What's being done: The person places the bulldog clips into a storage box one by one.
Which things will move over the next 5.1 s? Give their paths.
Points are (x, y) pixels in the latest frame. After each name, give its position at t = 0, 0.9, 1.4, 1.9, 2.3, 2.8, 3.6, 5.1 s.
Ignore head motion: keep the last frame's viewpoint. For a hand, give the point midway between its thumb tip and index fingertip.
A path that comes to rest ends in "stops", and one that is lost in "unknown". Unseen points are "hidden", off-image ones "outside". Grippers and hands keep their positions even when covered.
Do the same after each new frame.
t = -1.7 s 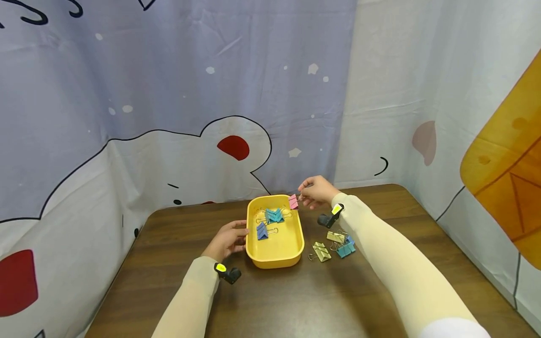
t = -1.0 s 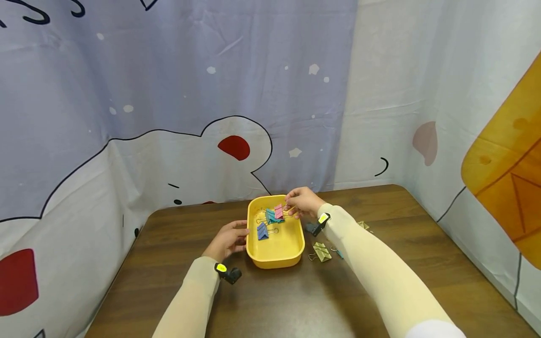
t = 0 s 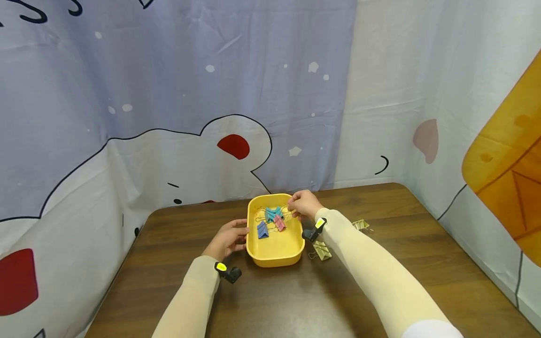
yellow binder clip: (359, 224) (359, 224) (359, 224) (359, 224) (359, 224) (359, 224) (359, 225) (343, 208)
right hand: (288, 206) (330, 194) (349, 198) (366, 209) (366, 216) (363, 218) (359, 218) (345, 203)

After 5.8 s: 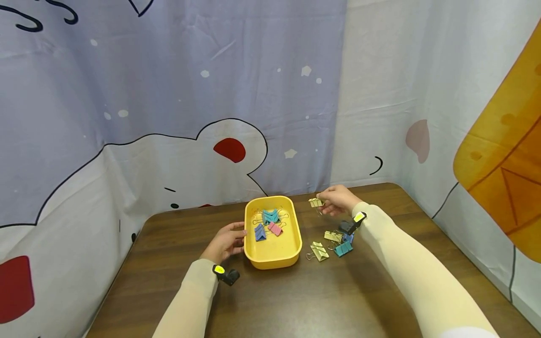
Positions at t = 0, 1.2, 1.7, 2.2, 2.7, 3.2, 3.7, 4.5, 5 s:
yellow binder clip: (315, 203) (283, 208) (281, 213) stops
right hand: (317, 197) (284, 202) (282, 207) (282, 206) (281, 206) (282, 202) (295, 197) (325, 199) (335, 206)

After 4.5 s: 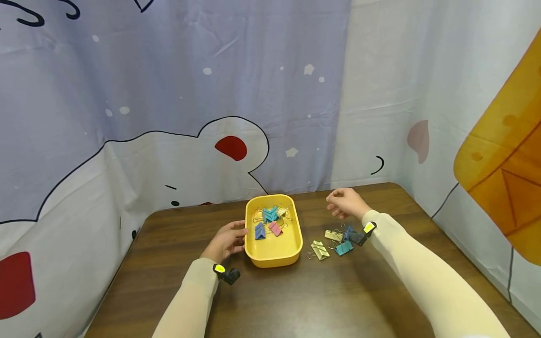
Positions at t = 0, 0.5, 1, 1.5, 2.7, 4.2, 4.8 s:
blue binder clip: (348, 234) (348, 234) (348, 234) (349, 235) (348, 227) (321, 216) (303, 215)
right hand: (326, 199) (336, 205) (338, 210) (339, 216) (341, 210) (315, 199) (297, 197)

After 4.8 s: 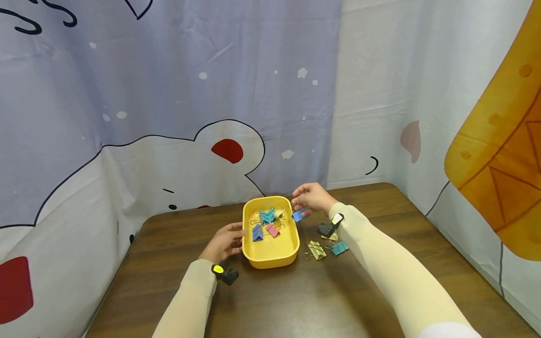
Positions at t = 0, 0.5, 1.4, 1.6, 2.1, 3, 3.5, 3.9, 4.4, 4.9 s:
blue binder clip: (299, 215) (289, 220) (284, 226) (284, 227) (278, 244) stops
right hand: (293, 198) (286, 203) (281, 210) (281, 210) (284, 208) (315, 203) (326, 209) (330, 219) (330, 223) (332, 226)

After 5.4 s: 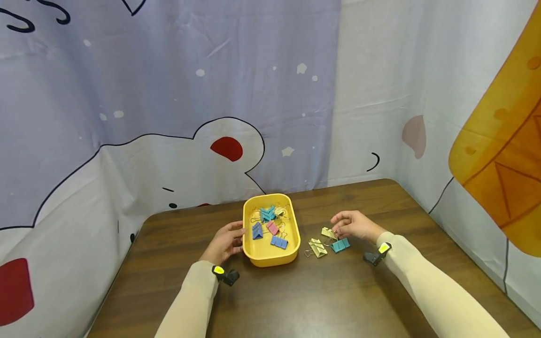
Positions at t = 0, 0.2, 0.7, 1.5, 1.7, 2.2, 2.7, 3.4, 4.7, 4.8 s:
teal binder clip: (341, 245) (340, 245) (341, 239) (326, 223) (322, 221) (305, 218) (292, 220) (283, 221) (284, 226) (284, 226)
right hand: (333, 226) (333, 226) (335, 220) (319, 205) (316, 204) (299, 201) (287, 202) (281, 203) (297, 199) (300, 199)

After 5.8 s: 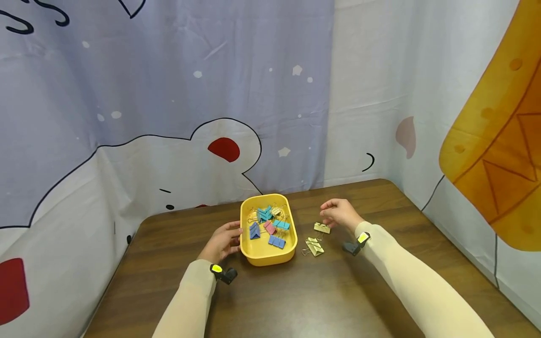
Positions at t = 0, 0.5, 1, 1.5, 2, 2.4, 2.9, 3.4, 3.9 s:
yellow binder clip: (322, 228) (322, 228) (320, 227) (319, 226) (316, 218) (309, 211) (294, 205) (284, 210) (281, 216)
right hand: (320, 210) (321, 217) (322, 216) (321, 218) (320, 212) (312, 204) (296, 198) (281, 201) (291, 202)

